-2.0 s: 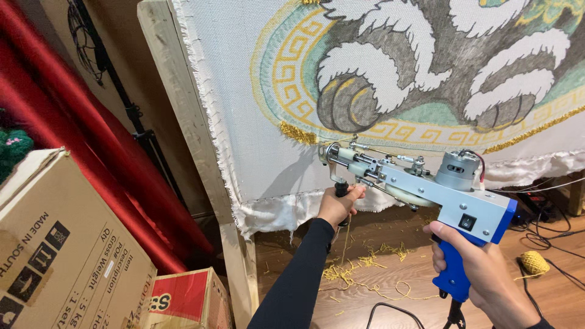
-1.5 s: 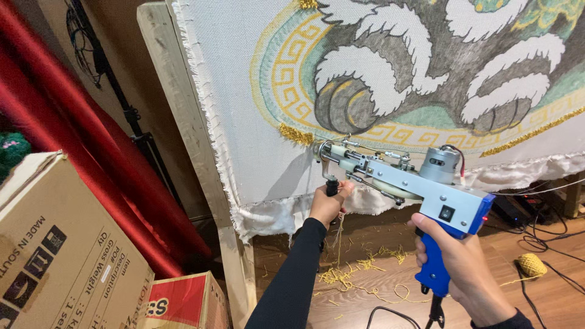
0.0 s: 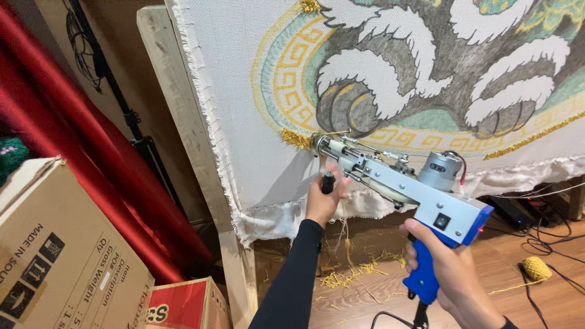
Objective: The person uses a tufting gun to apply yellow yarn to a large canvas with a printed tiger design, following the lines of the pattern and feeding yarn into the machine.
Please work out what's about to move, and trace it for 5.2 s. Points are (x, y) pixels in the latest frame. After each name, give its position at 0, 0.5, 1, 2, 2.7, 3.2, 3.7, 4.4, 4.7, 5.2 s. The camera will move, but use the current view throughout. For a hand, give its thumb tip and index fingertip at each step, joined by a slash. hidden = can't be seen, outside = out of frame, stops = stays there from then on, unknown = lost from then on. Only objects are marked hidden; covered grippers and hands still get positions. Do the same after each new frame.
blue and silver tufting gun: (418, 191) (452, 207) (444, 210) (454, 202) (445, 199) (418, 194) (403, 191) (408, 189) (431, 200) (464, 205)
yellow yarn strand: (346, 228) (357, 234) (352, 238) (355, 237) (351, 237) (347, 231) (345, 224) (380, 223) (367, 231) (377, 233)
left hand: (344, 181)/(335, 176) (368, 190)/(365, 194) (365, 196)/(360, 196) (370, 194)/(363, 197) (366, 193)/(361, 197) (345, 188)/(337, 187) (323, 184)/(320, 188) (326, 179)/(324, 183) (354, 185)/(342, 174) (372, 186)/(374, 190)
right hand: (411, 225)/(404, 229) (450, 244)/(436, 246) (441, 244)/(429, 249) (454, 236)/(440, 245) (442, 232)/(431, 241) (411, 226)/(410, 231) (392, 222)/(395, 226) (396, 219)/(399, 225) (425, 234)/(417, 237) (462, 241)/(445, 244)

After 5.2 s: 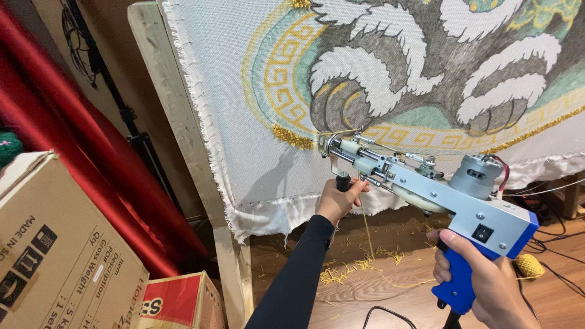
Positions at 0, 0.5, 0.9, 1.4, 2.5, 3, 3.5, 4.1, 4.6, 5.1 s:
blue and silver tufting gun: (451, 200) (439, 200) (433, 197) (411, 189) (402, 184) (438, 200) (445, 200) (436, 198) (419, 190) (399, 183)
yellow yarn strand: (367, 228) (356, 234) (356, 232) (355, 226) (348, 189) (356, 230) (362, 230) (358, 232) (353, 229) (352, 222)
left hand: (363, 182)/(365, 186) (357, 192)/(362, 194) (355, 189)/(357, 194) (339, 182)/(335, 178) (324, 170)/(324, 180) (358, 183)/(354, 183) (359, 185)/(364, 185) (356, 188)/(359, 189) (348, 181)/(345, 178) (334, 175)/(334, 177)
right hand: (446, 235)/(431, 238) (436, 234)/(425, 242) (428, 231)/(418, 238) (403, 220)/(398, 226) (391, 213)/(394, 216) (434, 234)/(422, 236) (442, 232)/(429, 238) (430, 230)/(421, 237) (413, 220)/(407, 227) (390, 211)/(393, 219)

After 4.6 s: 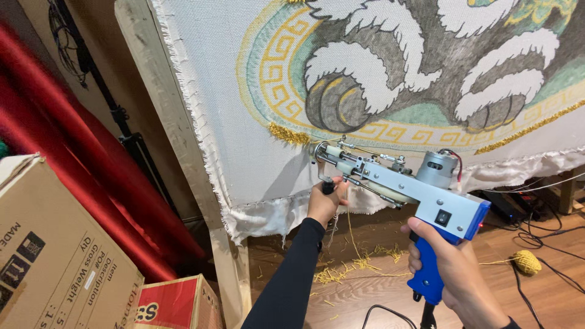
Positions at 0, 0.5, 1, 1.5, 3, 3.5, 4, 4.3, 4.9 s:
blue and silver tufting gun: (419, 191) (398, 184) (402, 180) (445, 186) (438, 193) (401, 186) (401, 183) (404, 184) (464, 194)
yellow yarn strand: (351, 231) (351, 224) (355, 192) (392, 213) (396, 221) (370, 194) (366, 190) (366, 191) (365, 229)
left hand: (345, 182)/(343, 179) (331, 176)/(331, 178) (331, 170)/(332, 172) (367, 179)/(360, 181) (363, 188)/(355, 181) (342, 177)/(336, 179) (336, 174)/(333, 177) (338, 172)/(335, 175) (371, 182)/(376, 186)
right hand: (413, 223)/(407, 230) (389, 214)/(392, 222) (392, 210)/(393, 218) (446, 224)/(434, 229) (437, 225)/(427, 234) (393, 215)/(397, 221) (389, 213)/(390, 222) (393, 213)/(392, 221) (466, 231)/(448, 234)

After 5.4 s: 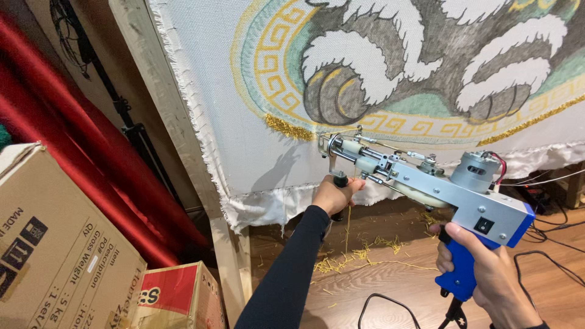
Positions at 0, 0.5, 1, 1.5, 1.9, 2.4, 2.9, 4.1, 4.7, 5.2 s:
blue and silver tufting gun: (451, 194) (447, 196) (436, 191) (423, 188) (418, 185) (450, 184) (448, 186) (429, 185) (423, 182) (391, 181)
yellow yarn strand: (348, 226) (346, 228) (348, 227) (342, 222) (337, 221) (352, 220) (350, 220) (336, 222) (336, 220) (331, 212)
left hand: (362, 182)/(361, 187) (359, 188)/(355, 194) (352, 182)/(359, 182) (345, 172)/(347, 181) (342, 174)/(345, 176) (359, 172)/(362, 181) (354, 172)/(358, 174) (347, 177)/(350, 181) (344, 175)/(346, 180) (328, 168)/(322, 176)
right hand: (449, 227)/(434, 231) (447, 227)/(431, 231) (434, 222)/(424, 227) (418, 216)/(410, 222) (412, 215)/(404, 220) (450, 216)/(438, 221) (447, 219)/(435, 224) (426, 214)/(415, 221) (419, 212)/(409, 219) (381, 206)/(386, 212)

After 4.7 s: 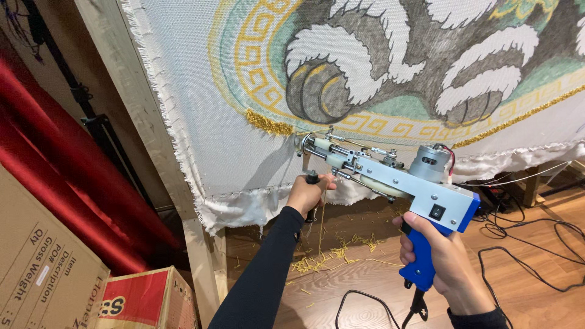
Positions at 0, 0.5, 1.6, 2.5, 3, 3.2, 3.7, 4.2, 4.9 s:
blue and silver tufting gun: (411, 186) (380, 184) (408, 182) (430, 190) (421, 187) (416, 184) (383, 187) (387, 179) (439, 184)
yellow yarn strand: (322, 223) (317, 215) (349, 221) (353, 224) (346, 223) (343, 221) (345, 218) (345, 179) (388, 218)
left hand: (331, 177)/(332, 182) (314, 169)/(308, 177) (333, 171)/(328, 164) (347, 181)/(351, 184) (343, 180)/(346, 185) (340, 177)/(342, 179) (324, 170)/(323, 170) (323, 161)/(319, 167) (361, 171)/(355, 173)
right hand: (409, 217)/(398, 223) (372, 211)/(376, 217) (405, 217)/(393, 218) (433, 225)/(415, 229) (422, 221)/(406, 227) (417, 217)/(402, 223) (377, 219)/(382, 221) (379, 206)/(382, 211) (447, 222)/(429, 221)

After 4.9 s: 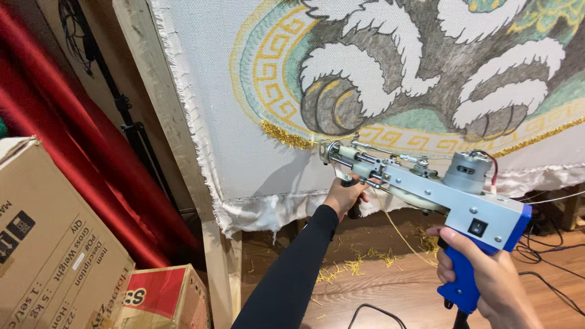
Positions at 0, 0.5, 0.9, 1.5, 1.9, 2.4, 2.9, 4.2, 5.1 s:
blue and silver tufting gun: (445, 196) (448, 198) (435, 196) (432, 193) (402, 190) (397, 183) (433, 195) (442, 198) (430, 194)
yellow yarn strand: (396, 228) (391, 233) (382, 236) (380, 231) (378, 210) (359, 182) (392, 222) (377, 232) (376, 230)
left hand: (370, 181)/(365, 182) (366, 188)/(369, 194) (358, 189)/(361, 196) (356, 186)/(358, 193) (339, 177)/(340, 181) (333, 166)/(335, 173) (364, 178)/(358, 179) (367, 192)/(368, 198) (359, 186)/(362, 192)
right hand: (448, 232)/(432, 232) (452, 234)/(434, 239) (435, 230)/(421, 235) (429, 225)/(415, 232) (393, 219)/(390, 223) (384, 208)/(383, 216) (433, 228)/(417, 229) (446, 233)/(429, 239) (429, 226)/(416, 232)

